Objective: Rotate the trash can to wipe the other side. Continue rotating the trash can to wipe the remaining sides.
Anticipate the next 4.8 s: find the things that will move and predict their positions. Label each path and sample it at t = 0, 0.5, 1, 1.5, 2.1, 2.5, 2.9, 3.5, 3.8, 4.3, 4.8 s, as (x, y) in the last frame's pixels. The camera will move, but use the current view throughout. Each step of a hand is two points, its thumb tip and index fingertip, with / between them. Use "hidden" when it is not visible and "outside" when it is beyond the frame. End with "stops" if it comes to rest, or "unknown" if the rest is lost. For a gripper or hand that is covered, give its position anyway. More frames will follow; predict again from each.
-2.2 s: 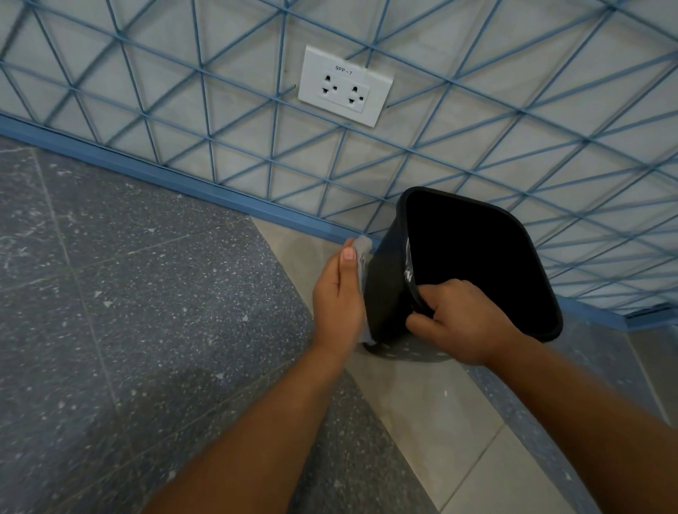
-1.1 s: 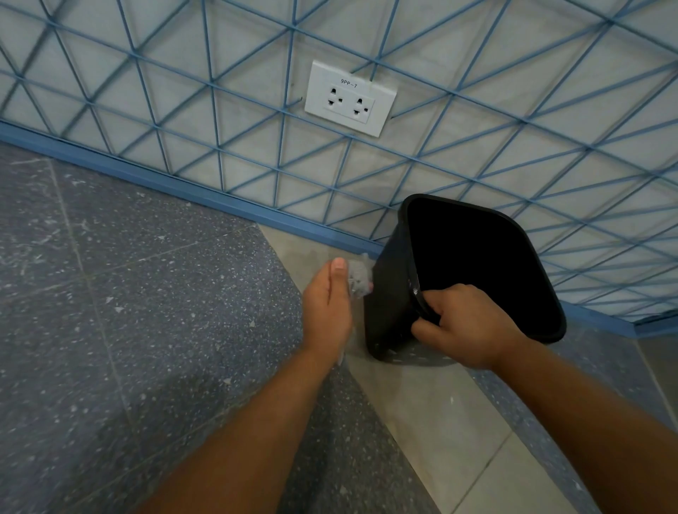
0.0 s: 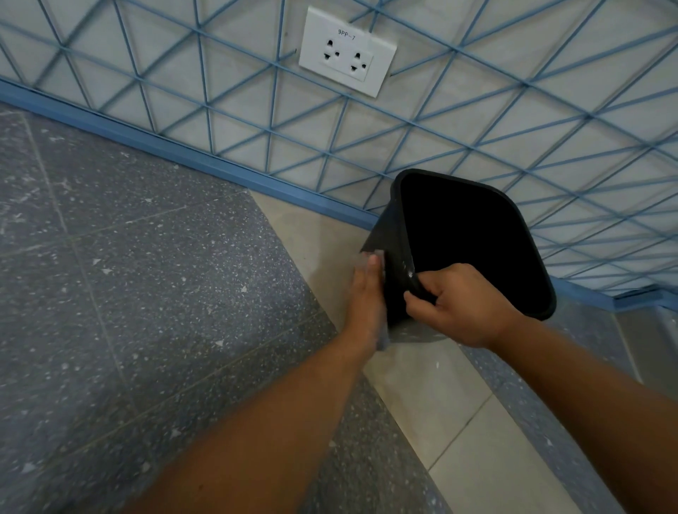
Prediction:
black plastic trash can: (452, 252) (450, 250) (451, 253) (456, 244) (468, 256) (470, 255) (466, 248) (462, 260) (459, 264) (451, 263) (452, 262)
gray cleaning cloth: (381, 297) (371, 315) (365, 323) (334, 267) (395, 199) (417, 269) (321, 258) (376, 246) (377, 265) (365, 222) (360, 235)
left hand: (377, 254)/(384, 253) (360, 261)/(378, 269) (362, 270)/(370, 279) (337, 246)/(327, 247) (411, 200)/(401, 186) (428, 271)/(425, 273) (327, 214)/(344, 228) (375, 199)/(383, 208) (362, 221)/(379, 235) (366, 234)/(376, 240) (358, 246)/(366, 242)
right hand: (404, 296)/(432, 310) (404, 303)/(432, 315) (402, 299)/(430, 311) (389, 275)/(432, 288) (429, 308)/(456, 302) (422, 298)/(428, 289) (392, 279)/(416, 258) (394, 265)/(407, 290) (392, 262)/(396, 278) (379, 250)/(380, 269) (380, 252)/(380, 273)

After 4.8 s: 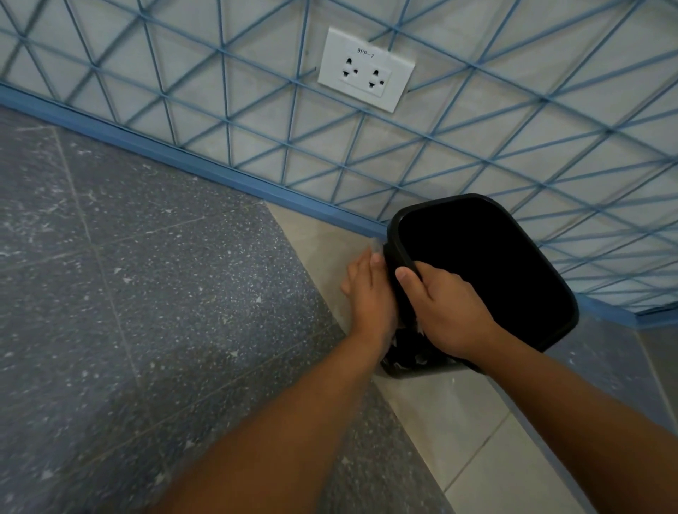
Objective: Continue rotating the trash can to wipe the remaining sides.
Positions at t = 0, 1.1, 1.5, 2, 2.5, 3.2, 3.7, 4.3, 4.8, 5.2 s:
gray cleaning cloth: (376, 248) (394, 273) (396, 292) (385, 265) (387, 284) (399, 284) (401, 280) (402, 282) (395, 283) (346, 287)
left hand: (374, 259)/(382, 254) (388, 264)/(392, 252) (383, 266)/(396, 253) (387, 254)/(382, 240) (376, 262)/(388, 276) (381, 264)/(394, 266) (382, 261)/(397, 263) (380, 265)/(386, 263) (380, 256)/(390, 263) (335, 261)/(342, 256)
right hand: (398, 266)/(397, 286) (408, 280)/(410, 299) (409, 283)/(413, 301) (411, 281)/(412, 298) (410, 282)/(413, 299) (411, 284)/(412, 296) (410, 282)/(413, 297) (413, 283)/(416, 300) (413, 282)/(420, 300) (418, 280)/(425, 303)

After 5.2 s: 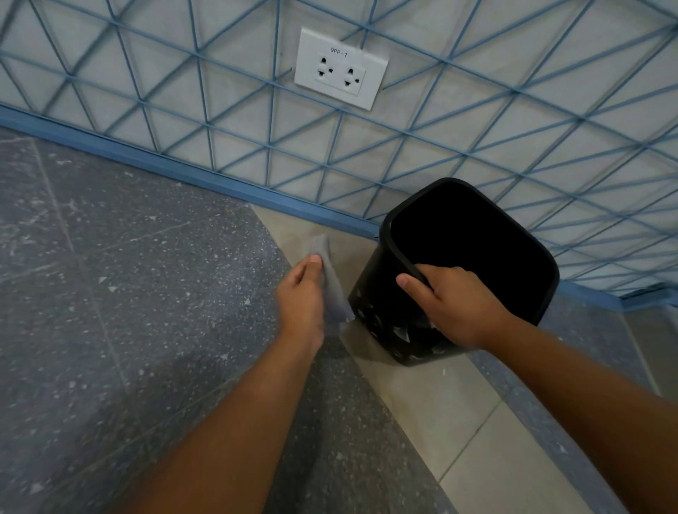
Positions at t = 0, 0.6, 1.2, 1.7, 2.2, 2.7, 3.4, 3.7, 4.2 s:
black plastic trash can: (453, 265) (439, 265) (451, 262) (453, 263) (455, 260) stops
gray cleaning cloth: (332, 284) (339, 292) (379, 263) (380, 257) (383, 247) (381, 265) (381, 273) (380, 280) (384, 270)
left hand: (320, 259)/(327, 253) (327, 270)/(335, 265) (377, 276)/(371, 246) (377, 264)/(381, 241) (377, 259)/(377, 240) (369, 257)/(371, 240) (368, 259)/(372, 242) (365, 258)/(368, 242) (371, 259)/(374, 242)
right hand: (400, 273)/(408, 295) (406, 232)/(401, 263) (405, 286)/(409, 313) (394, 290)/(407, 310) (390, 293)/(403, 308) (390, 293)/(405, 307) (390, 291)/(407, 305) (392, 292)/(413, 306) (393, 299)/(418, 315)

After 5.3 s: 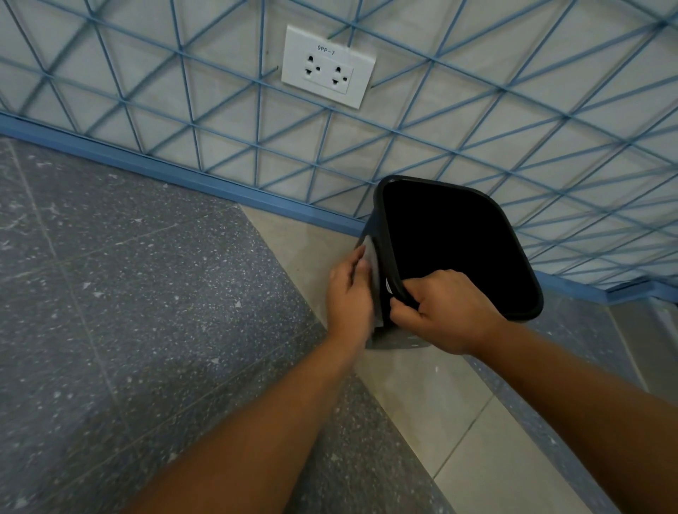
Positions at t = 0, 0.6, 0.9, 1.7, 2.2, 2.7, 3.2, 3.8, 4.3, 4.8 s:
gray cleaning cloth: (374, 278) (370, 285) (368, 291) (371, 290) (367, 270) (369, 268) (367, 268) (370, 291) (379, 267) (357, 309)
left hand: (366, 260)/(367, 245) (361, 265)/(364, 251) (359, 266)/(360, 254) (362, 266)/(364, 259) (363, 270)/(358, 255) (366, 276)/(359, 254) (365, 268)/(360, 251) (366, 285)/(364, 271) (378, 284)/(370, 264) (354, 322)/(352, 306)
right hand: (391, 301)/(424, 315) (389, 298)/(423, 313) (387, 298)/(418, 314) (386, 295)/(419, 309) (386, 295)/(415, 309) (386, 296)/(413, 309) (391, 297)/(417, 308) (390, 295)/(417, 307) (392, 296)/(418, 307) (400, 302)/(428, 311)

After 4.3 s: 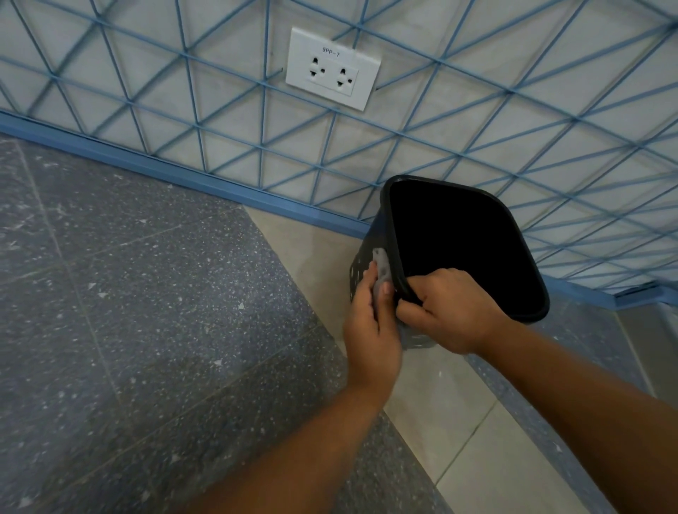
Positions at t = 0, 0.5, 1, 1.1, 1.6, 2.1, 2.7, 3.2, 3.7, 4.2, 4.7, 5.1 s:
black plastic trash can: (447, 256) (444, 257) (435, 256) (437, 253) (430, 245) (433, 244) (434, 247) stops
gray cleaning cloth: (382, 271) (360, 313) (336, 317) (350, 308) (345, 287) (357, 273) (353, 265) (349, 259) (353, 248) (354, 255) (343, 277) (352, 248)
left hand: (381, 288)/(373, 268) (356, 326)/(354, 309) (322, 293)/(327, 291) (333, 291)/(339, 288) (355, 284)/(350, 280) (345, 262)/(337, 251) (347, 257)/(358, 254) (356, 257)/(363, 251) (356, 253)/(367, 248) (352, 251)/(370, 252) (344, 276)/(345, 264) (356, 259)/(356, 242)
right hand: (395, 301)/(422, 312) (403, 307)/(432, 317) (377, 290)/(396, 285) (360, 274)/(390, 259) (387, 274)/(385, 258) (386, 273)/(385, 275) (390, 275)/(388, 275) (389, 280)/(387, 284) (389, 279)/(390, 284) stops

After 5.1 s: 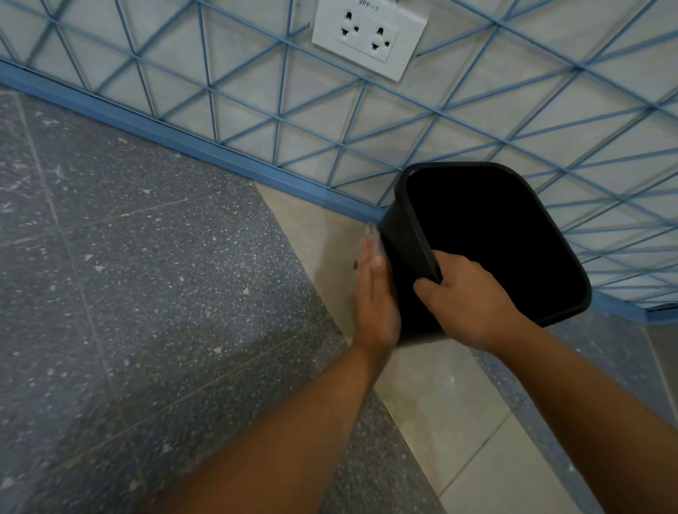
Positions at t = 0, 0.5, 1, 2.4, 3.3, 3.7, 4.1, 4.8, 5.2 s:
black plastic trash can: (477, 249) (474, 248) (472, 249) (473, 248) (472, 241) (475, 258) (487, 264) (508, 289) (502, 279)
gray cleaning cloth: (372, 240) (359, 256) (361, 255) (364, 252) (396, 344) (335, 309) (343, 302) (409, 276) (361, 272)
left hand: (376, 252)/(375, 233) (363, 252)/(367, 245) (367, 263)/(370, 245) (368, 258)/(373, 242) (385, 327)/(386, 327) (305, 285)/(317, 294) (315, 275)/(319, 275) (407, 248)/(432, 246) (359, 251)/(371, 246)
right hand: (414, 277)/(417, 285) (413, 277)/(415, 278) (415, 278)/(419, 286) (414, 272)/(420, 283) (417, 263)/(428, 281) (427, 232)/(427, 242) (492, 322)/(481, 312) (442, 307)/(452, 315) (446, 295)/(452, 303)

